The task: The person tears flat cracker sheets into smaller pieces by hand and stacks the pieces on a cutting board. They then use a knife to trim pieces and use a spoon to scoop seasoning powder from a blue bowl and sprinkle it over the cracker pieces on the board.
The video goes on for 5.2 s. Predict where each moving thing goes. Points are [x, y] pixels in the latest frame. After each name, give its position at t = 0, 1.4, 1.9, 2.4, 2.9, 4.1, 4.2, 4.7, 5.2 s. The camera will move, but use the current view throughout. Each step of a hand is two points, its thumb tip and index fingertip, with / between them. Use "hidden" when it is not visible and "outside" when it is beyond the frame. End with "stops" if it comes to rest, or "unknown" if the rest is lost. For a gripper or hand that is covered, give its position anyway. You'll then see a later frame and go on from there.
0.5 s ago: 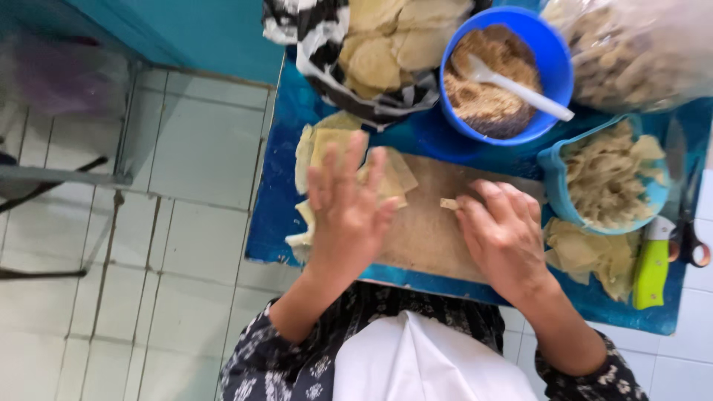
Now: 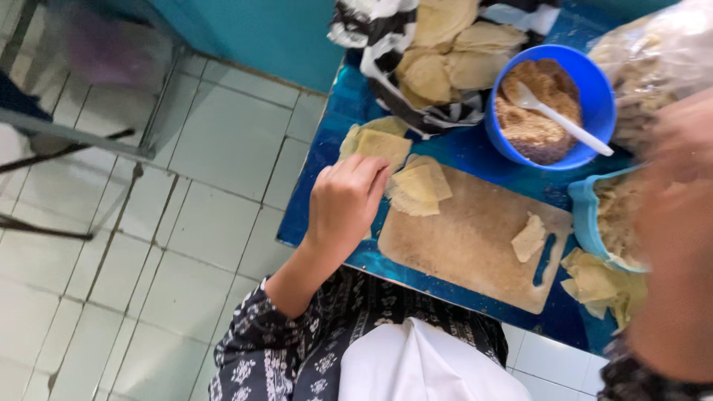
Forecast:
white plastic spoon: [560, 118] [533, 112] [550, 103] [572, 170] [476, 262] [552, 125] stops
pale triangular cracker sheet: [413, 196] [459, 232] [462, 231] [457, 234] stops
left hand: [387, 172]/[385, 167] [440, 236]/[433, 230] [444, 238]/[444, 219] [433, 238]/[435, 217] [432, 241]/[436, 219] [447, 248]/[439, 242] [446, 248]/[437, 243] [447, 249]/[443, 220] [438, 254]/[451, 238]
right hand: [602, 166]/[617, 128] [580, 132]/[605, 128] [574, 95]/[572, 97] [623, 173]/[609, 175] [493, 292]/[497, 283] [470, 250]/[478, 246] [476, 250]/[484, 234] [464, 235]/[470, 228] [464, 255]/[463, 243]

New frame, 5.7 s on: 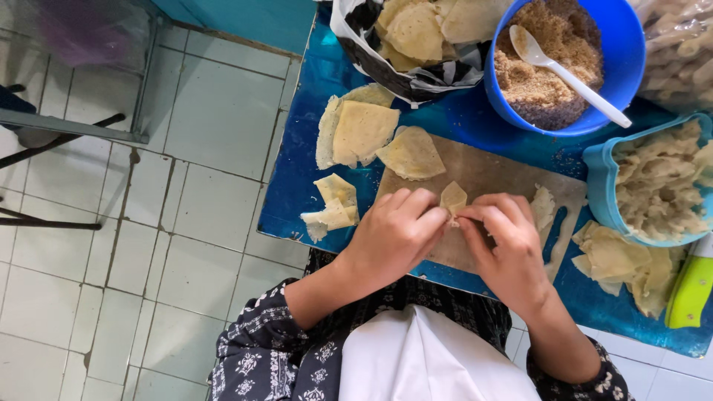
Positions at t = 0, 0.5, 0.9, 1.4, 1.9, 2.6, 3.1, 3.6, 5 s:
white plastic spoon: [568, 76] [568, 76] [568, 76] [568, 76] [568, 76] [568, 76] [568, 76] [568, 76] [560, 43]
pale triangular cracker sheet: [453, 204] [453, 203] [456, 198] [452, 213] [454, 209] [459, 206] [478, 180] hidden hidden
pale fan-shaped cracker sheet: [411, 154] [411, 154] [411, 154] [411, 154] [411, 154] [411, 154] [411, 154] [423, 146] [458, 205]
left hand: [442, 228]/[444, 218] [441, 229]/[443, 217] [448, 211]/[439, 203] [437, 234]/[444, 220] [437, 216]/[443, 193] [439, 226]/[450, 190] [398, 158]/[389, 129] [403, 141]/[398, 135] [431, 206]/[436, 180]
right hand: [462, 221]/[463, 212] [461, 233]/[460, 217] [460, 221]/[459, 207] [454, 235]/[455, 221] [457, 226]/[459, 214] [467, 227]/[469, 198] [481, 187]/[489, 176] outside [574, 37]/[561, 39]

